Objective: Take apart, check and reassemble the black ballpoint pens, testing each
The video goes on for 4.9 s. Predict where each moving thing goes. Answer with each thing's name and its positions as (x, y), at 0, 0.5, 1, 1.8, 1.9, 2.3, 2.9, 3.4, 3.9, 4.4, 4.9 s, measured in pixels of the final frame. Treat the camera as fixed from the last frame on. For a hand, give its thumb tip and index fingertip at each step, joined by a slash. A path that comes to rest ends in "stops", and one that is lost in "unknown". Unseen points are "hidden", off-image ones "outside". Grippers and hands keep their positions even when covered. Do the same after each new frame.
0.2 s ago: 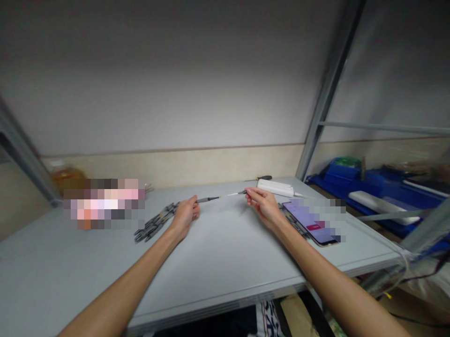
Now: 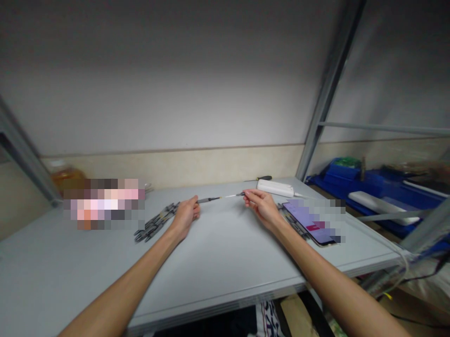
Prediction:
black ballpoint pen: (221, 198) (225, 201) (225, 200) (226, 203) (226, 204) (226, 203) (225, 204) (225, 204) (235, 203) (247, 205) (246, 200)
left hand: (200, 195)/(194, 207) (209, 199)/(208, 212) (210, 201)/(207, 202) (209, 202)/(206, 203) (210, 203)/(206, 203) (210, 203)/(206, 204) (206, 203)/(203, 206) (211, 202)/(207, 206) (228, 219)/(224, 215) (219, 214)/(218, 213) (217, 215)/(214, 220)
right hand: (245, 192)/(244, 192) (240, 199)/(239, 197) (239, 195)/(237, 208) (236, 202)/(234, 205) (237, 200)/(237, 214) (236, 202)/(235, 207) (234, 207)/(232, 204) (235, 201)/(238, 213) (246, 185)/(244, 191) (247, 176)/(251, 187) (248, 171)/(252, 184)

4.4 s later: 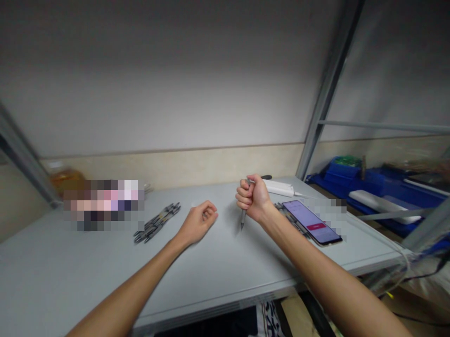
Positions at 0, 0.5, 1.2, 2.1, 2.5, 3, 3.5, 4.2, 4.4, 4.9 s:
black ballpoint pen: (245, 205) (245, 201) (246, 199) (238, 202) (244, 205) (261, 207) (272, 209) (274, 213) (274, 214) (276, 217)
left hand: (218, 215)/(217, 213) (216, 215)/(213, 220) (211, 215)/(210, 220) (209, 216)/(211, 216) (206, 218)/(210, 219) (205, 220)/(211, 219) (205, 220)/(210, 219) (203, 216)/(208, 215) (198, 214)/(201, 211) (179, 213)/(183, 206)
right hand: (246, 176)/(250, 187) (247, 171)/(251, 184) (249, 171)/(252, 183) (238, 182)/(231, 182) (240, 203)/(240, 205) (257, 206)/(259, 205) (266, 205)/(264, 202) (273, 209)/(266, 205) (274, 210)/(266, 206) (258, 216)/(250, 212)

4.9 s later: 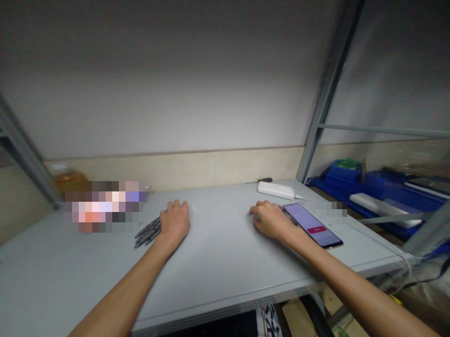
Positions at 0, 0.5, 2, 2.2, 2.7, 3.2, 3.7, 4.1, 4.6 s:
black ballpoint pen: hidden (176, 214) (227, 222) (227, 220) (225, 216) (225, 209) (224, 208) (221, 206) (226, 201)
left hand: (180, 215)/(185, 208) (180, 212)/(186, 209) (226, 224)/(224, 228) (227, 221)/(227, 234) (219, 214)/(218, 226) (214, 206)/(214, 212) (210, 202)/(207, 217) (206, 199)/(204, 218) (212, 206)/(210, 206)
right hand: (259, 219)/(251, 215) (236, 224)/(232, 222) (227, 220)/(230, 224) (225, 216)/(230, 221) (229, 209)/(234, 215) (232, 208)/(232, 212) (234, 206)/(232, 209) (235, 207)/(234, 205) (240, 200)/(239, 199)

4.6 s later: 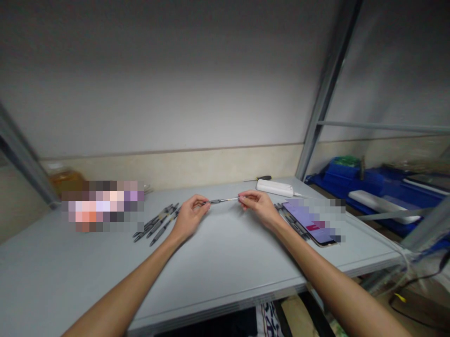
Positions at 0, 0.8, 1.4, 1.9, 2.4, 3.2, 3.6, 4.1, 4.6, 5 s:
left hand: (211, 204)/(208, 204) (197, 192)/(192, 209) (198, 194)/(194, 210) (205, 198)/(200, 215) (205, 198)/(201, 213) (209, 201)/(206, 213) (211, 205)/(208, 205) (210, 205)/(206, 205) stops
right hand: (239, 198)/(238, 197) (250, 190)/(250, 186) (247, 193)/(246, 188) (239, 200)/(239, 194) (239, 201)/(238, 195) (239, 200)/(237, 196) (239, 194)/(241, 214) (237, 200)/(238, 207) (236, 201)/(238, 214) (236, 204)/(235, 204)

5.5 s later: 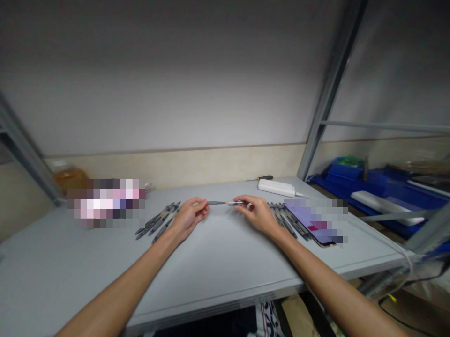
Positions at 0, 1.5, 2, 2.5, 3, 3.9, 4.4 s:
black ballpoint pen: (226, 203) (227, 207) (230, 202) (253, 205) (250, 207) (250, 203) (253, 208)
left hand: (209, 202)/(205, 204) (214, 209)/(213, 208) (217, 212)/(219, 210) (210, 212)/(210, 212) (198, 212)/(196, 208) (185, 213)/(190, 208) (182, 214)/(188, 208)
right hand: (235, 207)/(232, 200) (238, 200)/(244, 212) (241, 195)/(242, 201) (255, 175)/(255, 190) (252, 178)/(258, 189) (249, 179)/(245, 185) (254, 208)/(254, 208)

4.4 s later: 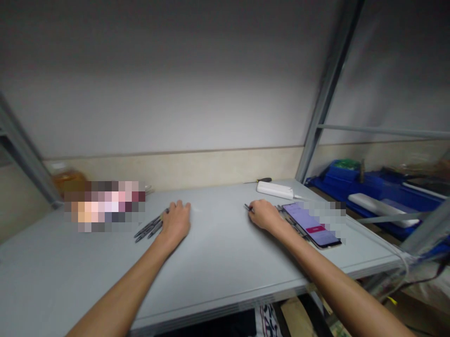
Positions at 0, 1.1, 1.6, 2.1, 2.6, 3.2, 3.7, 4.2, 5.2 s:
black ballpoint pen: (252, 211) (266, 212) (268, 213) (272, 222) stops
black ballpoint pen: hidden (184, 213) (188, 213) (223, 223) (220, 215) (216, 221) (220, 215) (222, 217) (223, 206)
left hand: (182, 216)/(188, 211) (188, 213)/(192, 210) (185, 215)/(191, 212) (220, 223)/(223, 217) (214, 216)/(214, 218) (208, 220)/(210, 223) (220, 218)/(218, 215) (220, 217)/(217, 229) (210, 204)/(210, 209)
right hand: (253, 210)/(253, 210) (268, 213)/(270, 216) (271, 216)/(273, 215) (225, 227)/(223, 216) (227, 208)/(229, 220) (221, 212)/(224, 220) (227, 207)/(231, 215) (228, 208)/(233, 215) (227, 209)/(231, 206)

